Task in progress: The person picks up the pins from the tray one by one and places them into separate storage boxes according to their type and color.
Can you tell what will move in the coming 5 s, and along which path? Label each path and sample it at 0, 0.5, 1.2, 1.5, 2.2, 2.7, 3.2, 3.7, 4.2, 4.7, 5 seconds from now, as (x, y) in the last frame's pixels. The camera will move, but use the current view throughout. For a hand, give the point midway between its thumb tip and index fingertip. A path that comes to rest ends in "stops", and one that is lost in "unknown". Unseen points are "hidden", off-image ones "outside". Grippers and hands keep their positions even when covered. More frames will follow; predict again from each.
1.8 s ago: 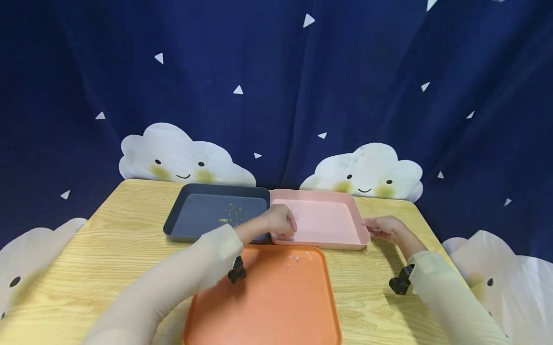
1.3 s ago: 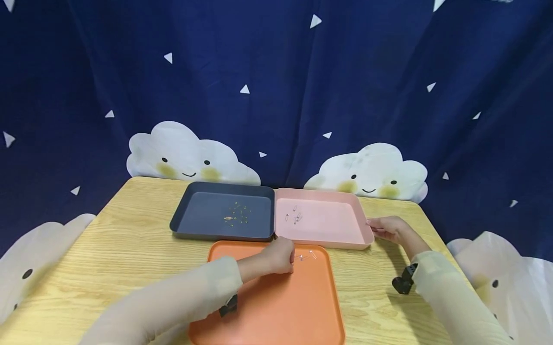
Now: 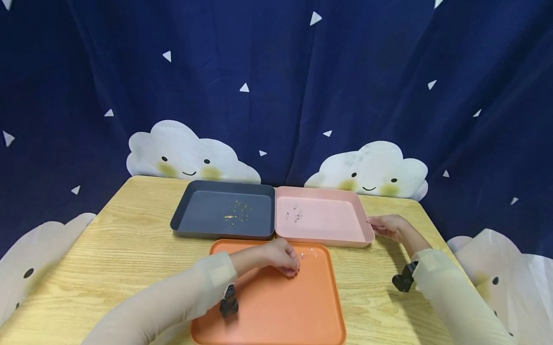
small silver pin: (296, 271) (295, 259) (300, 231) (302, 218) hidden hidden hidden hidden hidden hidden hidden
small silver pin: (295, 254) (295, 254) (295, 254) (295, 254) (295, 254) (295, 254) (295, 254) hidden hidden hidden (280, 257)
left hand: (300, 269) (298, 259) (302, 233) (304, 220) (294, 202) (295, 206) (304, 232) (298, 256) (289, 257) (284, 259) (282, 261)

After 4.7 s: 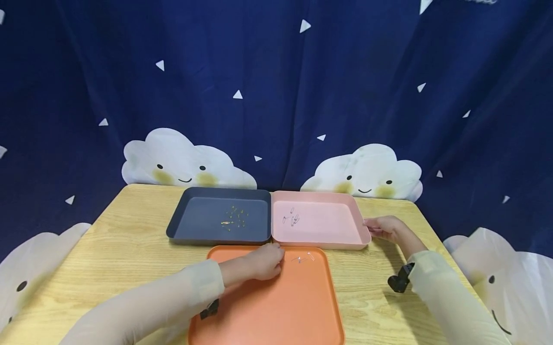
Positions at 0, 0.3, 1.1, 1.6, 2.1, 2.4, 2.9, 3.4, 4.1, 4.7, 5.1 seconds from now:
small silver pin: hidden (277, 262) (282, 251) (288, 227) (291, 214) hidden hidden hidden hidden hidden hidden
left hand: (281, 263) (279, 265) (285, 247) (292, 226) (294, 212) (293, 207) (293, 205) (303, 227) (299, 262) (287, 271) (284, 274)

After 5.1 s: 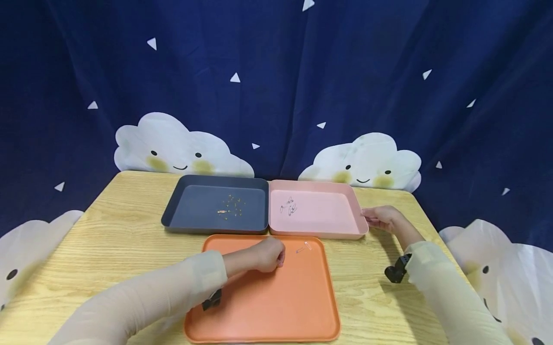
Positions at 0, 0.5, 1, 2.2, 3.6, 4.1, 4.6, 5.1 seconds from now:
small silver pin: hidden (284, 263) (286, 262) (301, 234) hidden hidden hidden hidden
left hand: (282, 265) (285, 263) (287, 263) (303, 233) (297, 210) (305, 213) (309, 238) (303, 249)

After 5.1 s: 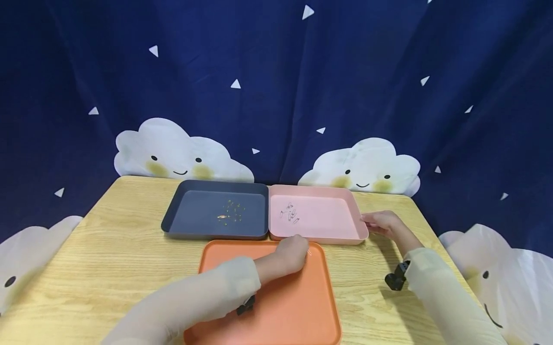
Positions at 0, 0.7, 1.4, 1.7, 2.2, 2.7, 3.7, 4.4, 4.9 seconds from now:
thin silver pin: hidden hidden (305, 260) (304, 259) (303, 250) (300, 223) (292, 210) hidden hidden
left hand: (303, 254) (306, 263) (310, 257) (309, 254) (308, 244) (302, 217) (292, 204) (315, 253) (306, 261)

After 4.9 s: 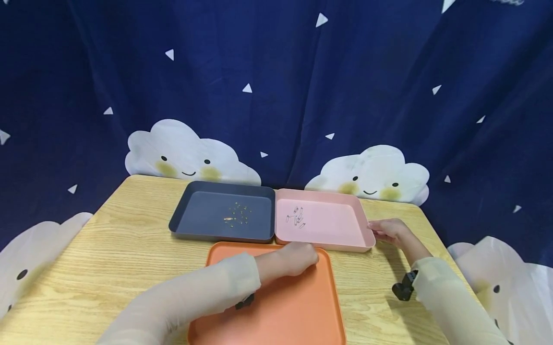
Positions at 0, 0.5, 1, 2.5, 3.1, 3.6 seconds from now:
silver safety pin: hidden hidden (309, 264) (316, 244) (312, 219) hidden
left hand: (311, 266) (305, 272) (308, 271) (321, 243) (317, 215) unknown

